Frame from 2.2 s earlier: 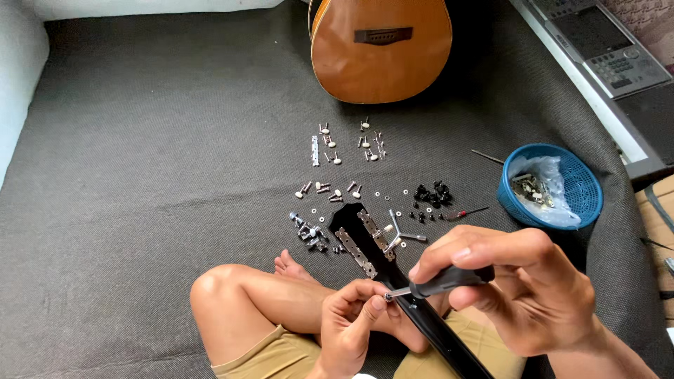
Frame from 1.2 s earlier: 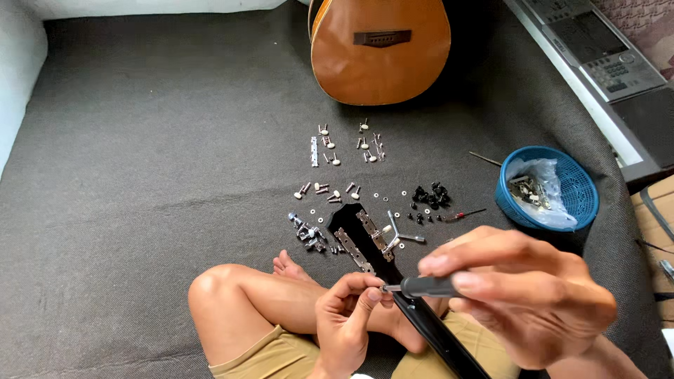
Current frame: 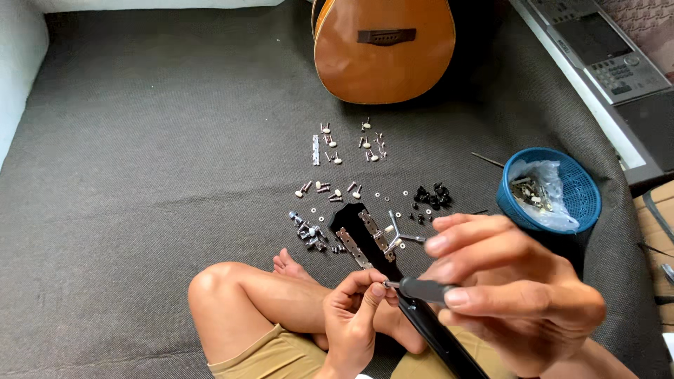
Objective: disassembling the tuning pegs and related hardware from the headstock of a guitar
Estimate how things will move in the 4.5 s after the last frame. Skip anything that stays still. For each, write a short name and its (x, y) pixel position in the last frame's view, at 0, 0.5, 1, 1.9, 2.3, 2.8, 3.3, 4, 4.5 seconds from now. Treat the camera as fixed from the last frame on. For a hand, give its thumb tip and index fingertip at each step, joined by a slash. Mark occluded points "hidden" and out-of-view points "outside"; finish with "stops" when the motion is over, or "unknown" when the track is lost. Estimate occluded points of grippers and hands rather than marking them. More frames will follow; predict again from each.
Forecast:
black-handled screwdriver: (421, 290) (421, 288) (424, 287) (425, 282) (423, 283) (421, 280) (409, 260) (410, 278) (408, 229)
metal tuning post with gear: (385, 285) (387, 285) (387, 285) (385, 283) (385, 283) (384, 283) (360, 267) (359, 278) (347, 274)
left hand: (383, 285)/(386, 282) (382, 285)/(386, 284) (383, 285)/(387, 282) (383, 283)/(385, 282) (380, 283)/(384, 280) (382, 283)/(386, 282) (355, 272)/(360, 267) (352, 280)/(354, 276) (341, 278)/(340, 270)
right hand: (460, 310)/(452, 302) (471, 311)/(456, 302) (465, 310)/(462, 298) (476, 307)/(467, 291) (471, 295)/(458, 287) (459, 301)/(460, 289) (475, 271)/(446, 254) (436, 287)/(406, 265) (389, 235)/(384, 222)

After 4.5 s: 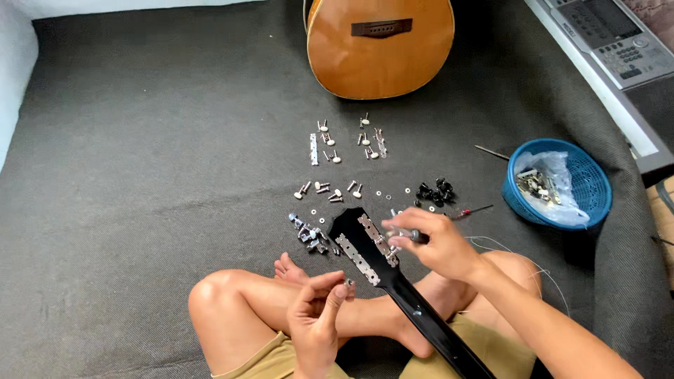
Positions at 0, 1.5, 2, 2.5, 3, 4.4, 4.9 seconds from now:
black-handled screwdriver: (411, 234) (455, 226) (448, 215) (498, 228) (412, 256) (408, 260) (404, 256)
metal tuning post with gear: (349, 282) (356, 187) stops
left hand: (343, 287)/(341, 278) (358, 189)/(353, 184) (346, 193)/(343, 187) (386, 270)/(378, 260) (391, 263)/(373, 273) (388, 263)/(376, 266) (390, 262)/(381, 250)
right hand: (391, 241)/(385, 227) (443, 216)/(443, 218) (445, 221)/(449, 211) (485, 229)/(479, 227) (460, 249)/(447, 282) (444, 267)/(430, 296) (454, 248)/(427, 283)

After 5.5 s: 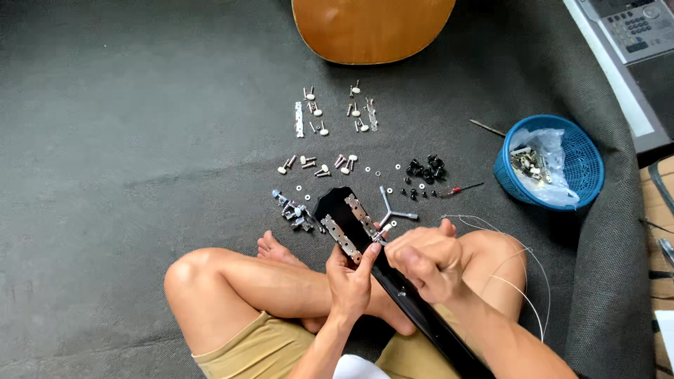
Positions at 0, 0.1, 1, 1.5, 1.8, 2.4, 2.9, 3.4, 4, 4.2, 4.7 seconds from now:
black-handled screwdriver: (388, 245) (388, 246) (396, 260) (406, 260) (403, 260) (402, 261) (401, 260) (400, 262) (399, 265) stops
left hand: (377, 246)/(373, 231) (377, 245)/(372, 230) (377, 248)/(369, 235) (375, 249)/(367, 240) (377, 250)/(364, 242) (376, 250)/(361, 246) (375, 250)/(362, 245) (372, 251)/(357, 259) (372, 252)/(358, 264) (372, 253)/(358, 263) (372, 253)/(355, 268)
right hand: (410, 250)/(429, 279) (415, 249)/(428, 277) (405, 266)/(397, 242) (404, 263)/(410, 242) (405, 267)/(404, 244) (403, 273)/(402, 240) (409, 269)/(406, 250) (404, 274)/(404, 249) (405, 272)/(402, 256) (405, 271)/(404, 255) (405, 276)/(402, 266)

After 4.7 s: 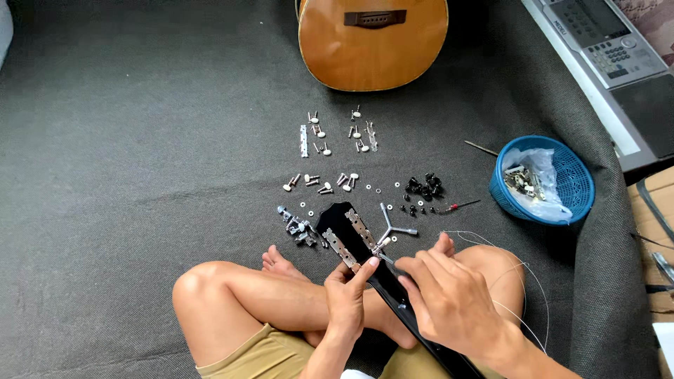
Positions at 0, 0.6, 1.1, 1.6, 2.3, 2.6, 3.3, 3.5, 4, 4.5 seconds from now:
left hand: (374, 261)/(358, 275) (376, 257)/(361, 272) (377, 259)/(368, 268) (377, 258)/(362, 275) (378, 258)/(366, 271) (378, 257)/(365, 273) (377, 258)/(367, 270) (377, 258)/(369, 268) (376, 258)/(363, 268) (379, 258)/(370, 262)
right hand: (404, 276)/(401, 267) (399, 273)/(408, 266) (405, 276)/(400, 262) (402, 274)/(404, 257) (406, 269)/(405, 250) (405, 270)/(406, 250) (404, 274)/(402, 253) (404, 276)/(404, 248) (404, 276)/(400, 255) (405, 278)/(399, 257)

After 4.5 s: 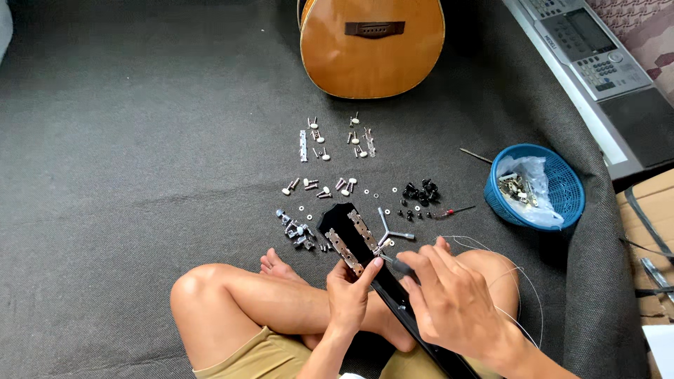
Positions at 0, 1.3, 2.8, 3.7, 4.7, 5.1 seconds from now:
right hand: (406, 278)/(400, 257) (411, 270)/(410, 250) (407, 273)/(406, 243) (407, 278)/(401, 241) (402, 279)/(400, 246) (410, 274)/(406, 261)

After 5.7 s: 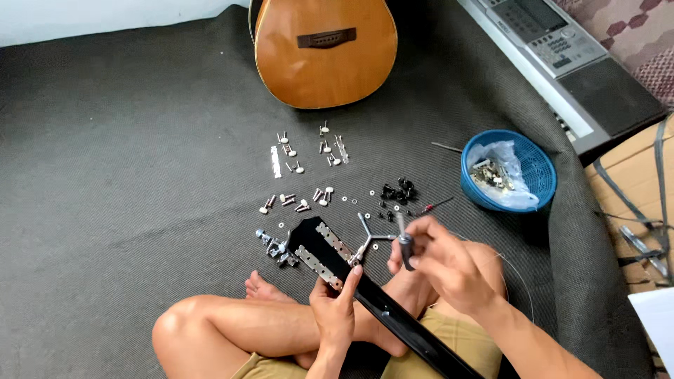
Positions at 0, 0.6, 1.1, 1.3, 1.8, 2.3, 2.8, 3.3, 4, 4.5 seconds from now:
black-handled screwdriver: (405, 244) (378, 296) (364, 297) (365, 297) (378, 295) (415, 333) (425, 323) (427, 316) (425, 316) (421, 319)
silver tuning post: hidden hidden hidden hidden hidden (326, 327) (346, 323) (349, 317) (352, 307) (353, 303)
small tuner gear with screw: (354, 261) (354, 261) (352, 264) (354, 265) (364, 265) (357, 320) (361, 317) (363, 310) (362, 304) (365, 301)
left hand: (357, 268)/(338, 290) (354, 272)/(337, 293) (326, 281)/(331, 285) (336, 276)/(337, 282) (307, 280)/(302, 269) (329, 333)/(316, 319) (346, 337)/(330, 324) (347, 333)/(333, 322) (354, 316)/(344, 299) (357, 311)/(349, 299)
right hand: (413, 259)/(407, 240) (372, 269)/(355, 266) (362, 275)/(353, 271) (360, 273)/(354, 272) (369, 270)/(363, 272) (361, 326)/(358, 322) (368, 323)/(363, 321) (367, 316)/(365, 312) (367, 309)/(367, 307) (369, 311)/(369, 304)

